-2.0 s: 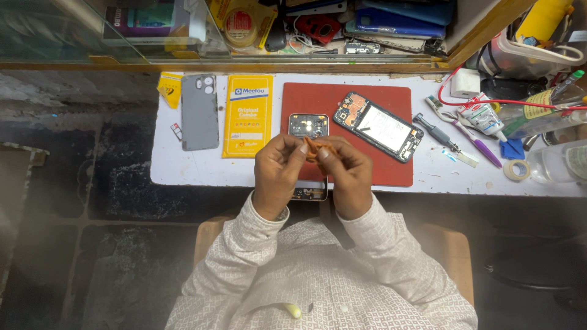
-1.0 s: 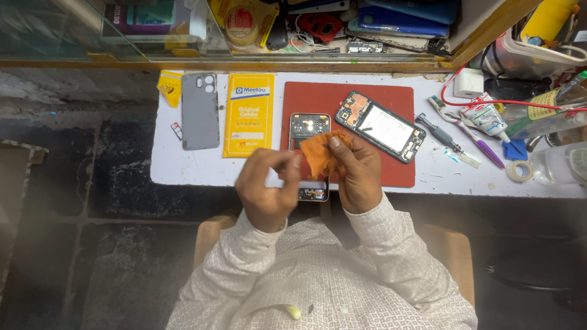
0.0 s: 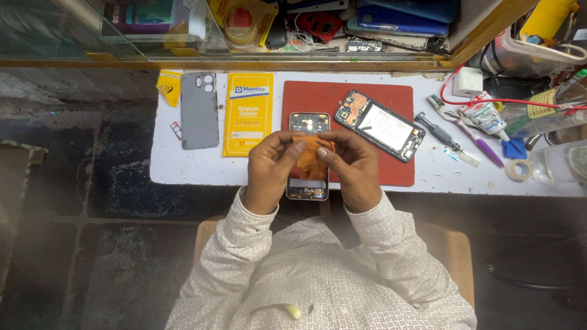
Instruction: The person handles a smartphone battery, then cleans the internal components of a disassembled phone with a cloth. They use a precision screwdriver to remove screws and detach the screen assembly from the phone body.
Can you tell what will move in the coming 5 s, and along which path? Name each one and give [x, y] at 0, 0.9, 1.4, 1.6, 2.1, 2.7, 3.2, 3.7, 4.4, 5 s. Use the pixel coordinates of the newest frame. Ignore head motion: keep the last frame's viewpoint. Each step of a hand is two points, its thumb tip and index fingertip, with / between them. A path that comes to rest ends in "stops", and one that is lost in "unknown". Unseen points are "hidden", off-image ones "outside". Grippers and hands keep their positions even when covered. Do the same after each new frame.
orange cleaning cloth: [310, 157] [318, 156] [314, 157] [318, 155] [320, 173] [334, 165] [361, 143] outside outside outside
left hand: [301, 144]/[304, 134] [321, 159]/[315, 141] [299, 138]/[309, 148] [314, 153]/[311, 147] [311, 141]/[312, 140] [331, 145]/[335, 144] [328, 161]/[361, 139] [303, 167]/[310, 148] [282, 170]/[286, 154] [284, 172]/[288, 156]
right hand: [320, 152]/[323, 137] [333, 144]/[332, 143] [336, 141]/[329, 143] [337, 142]/[332, 146] [330, 157]/[326, 150] [340, 147]/[358, 143] [356, 149]/[363, 129] outside outside outside

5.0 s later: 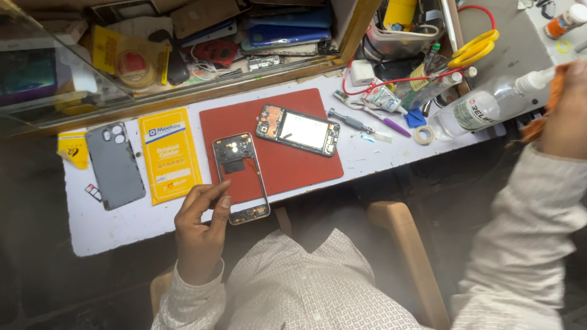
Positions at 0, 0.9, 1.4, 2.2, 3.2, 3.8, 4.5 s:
orange cleaning cloth: [548, 105] [312, 186] [305, 172] [224, 190] [264, 137] stops
gray precision screwdriver: [350, 121] [350, 121] [350, 121] [352, 123] [303, 150] [297, 150] [298, 148]
left hand: [228, 197]/[227, 181] [294, 163]/[296, 165] [300, 185]/[301, 176] [221, 189]/[221, 184] [267, 134]/[266, 131] stops
right hand: [568, 65]/[555, 72] [313, 155]/[299, 157] [305, 180]/[302, 173] [363, 137]/[363, 115] [295, 155]/[298, 145] [291, 155]/[295, 145] [291, 152]/[295, 144]

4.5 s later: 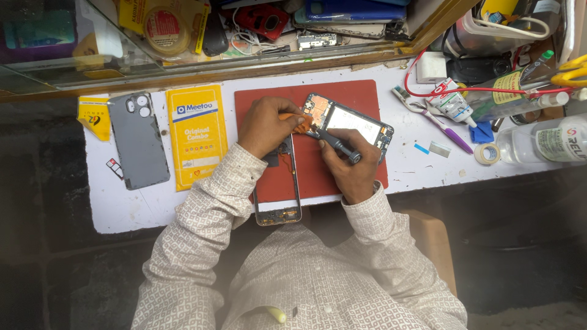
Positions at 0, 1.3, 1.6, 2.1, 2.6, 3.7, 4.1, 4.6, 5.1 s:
orange cleaning cloth: [300, 122] [268, 136] [276, 131] [275, 131] [276, 131] [157, 132] stops
gray precision screwdriver: [337, 144] [344, 155] [315, 150] [309, 142] [306, 144] [443, 118] [436, 117] [431, 126] [431, 126]
hollow phone housing frame: [277, 176] [277, 176] [277, 176] [277, 176] [277, 176] [277, 176] [277, 176] [277, 176] [270, 155]
left hand: [302, 119]/[299, 115] [269, 127]/[271, 127] [278, 126]/[276, 123] [277, 126]/[278, 122] [281, 126]/[278, 122] [290, 291]/[289, 274] outside [319, 192]/[250, 146] [294, 173]/[246, 138]
right hand: [324, 141]/[330, 133] [329, 149]/[334, 140] [301, 147]/[307, 136] [300, 139]/[303, 129] [298, 139]/[298, 129] [434, 118]/[443, 109] [426, 121]/[438, 109] [365, 146]/[384, 102] [343, 137]/[356, 83]

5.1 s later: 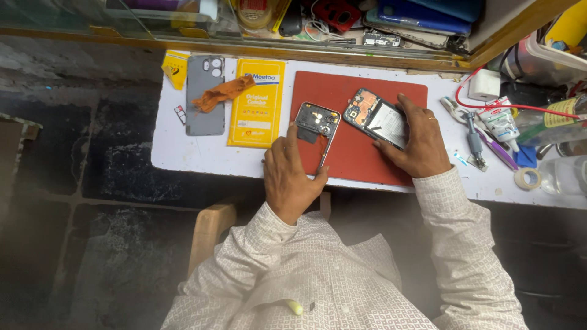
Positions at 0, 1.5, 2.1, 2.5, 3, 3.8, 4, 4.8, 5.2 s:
hollow phone housing frame: [309, 142] [365, 139] [367, 152] [407, 149] [448, 145] [362, 126] [354, 141] [374, 122] [364, 113]
opened phone body with exposed circuit board: [384, 122] [369, 147] [369, 147] [373, 136] [357, 147] stops
left hand: [325, 167]/[290, 123] [328, 169]/[304, 143] [337, 140]/[332, 114] [369, 162]/[354, 111] [332, 174]/[361, 127] [340, 118]/[354, 113] [337, 129]/[357, 131] [343, 120]/[350, 108] [334, 107]/[341, 105]
right hand: [378, 145]/[403, 95] [389, 178]/[409, 125] [386, 195]/[407, 157] [404, 202]/[421, 168] [440, 198]/[474, 176] [398, 171]/[432, 153] [419, 153]/[445, 126] [409, 133]/[406, 122] [399, 137]/[415, 121]

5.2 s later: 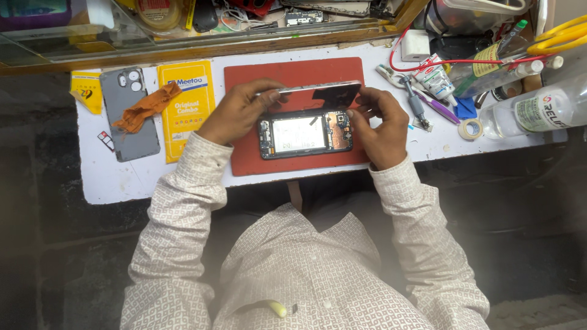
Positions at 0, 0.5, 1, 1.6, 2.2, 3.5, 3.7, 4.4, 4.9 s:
hollow phone housing frame: [309, 96] [307, 94] [305, 93] [302, 95] [300, 99] stops
left hand: [279, 95]/[287, 91] [279, 90]/[286, 86] [306, 117]/[305, 103] [309, 110]/[312, 106] [311, 118]/[312, 112] [306, 118]/[307, 112] stops
right hand: [351, 112]/[362, 93] [330, 118]/[333, 102] [327, 112]/[331, 106] [338, 111]/[334, 105] [338, 114]/[334, 106] stops

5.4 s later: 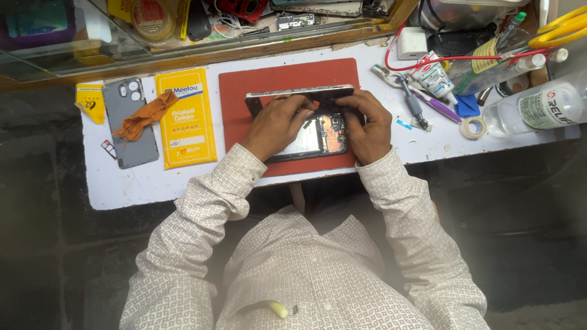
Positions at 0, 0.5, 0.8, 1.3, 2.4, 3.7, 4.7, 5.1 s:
hollow phone housing frame: [299, 100] [300, 95] [299, 94] [298, 96] [299, 98] [300, 97] [353, 99] [351, 114]
left hand: [309, 112]/[309, 108] [312, 116]/[309, 109] [306, 109]/[303, 94] [288, 105]/[300, 95] [313, 102]/[307, 101] [316, 109]/[309, 103] [314, 189]/[307, 174] [325, 164]/[320, 142]
right hand: [346, 110]/[339, 101] [324, 121]/[327, 103] [330, 117]/[330, 104] [346, 109]/[337, 100] [349, 107]/[339, 101] [346, 107]/[338, 100] [313, 142]/[296, 131] [304, 145]/[285, 124]

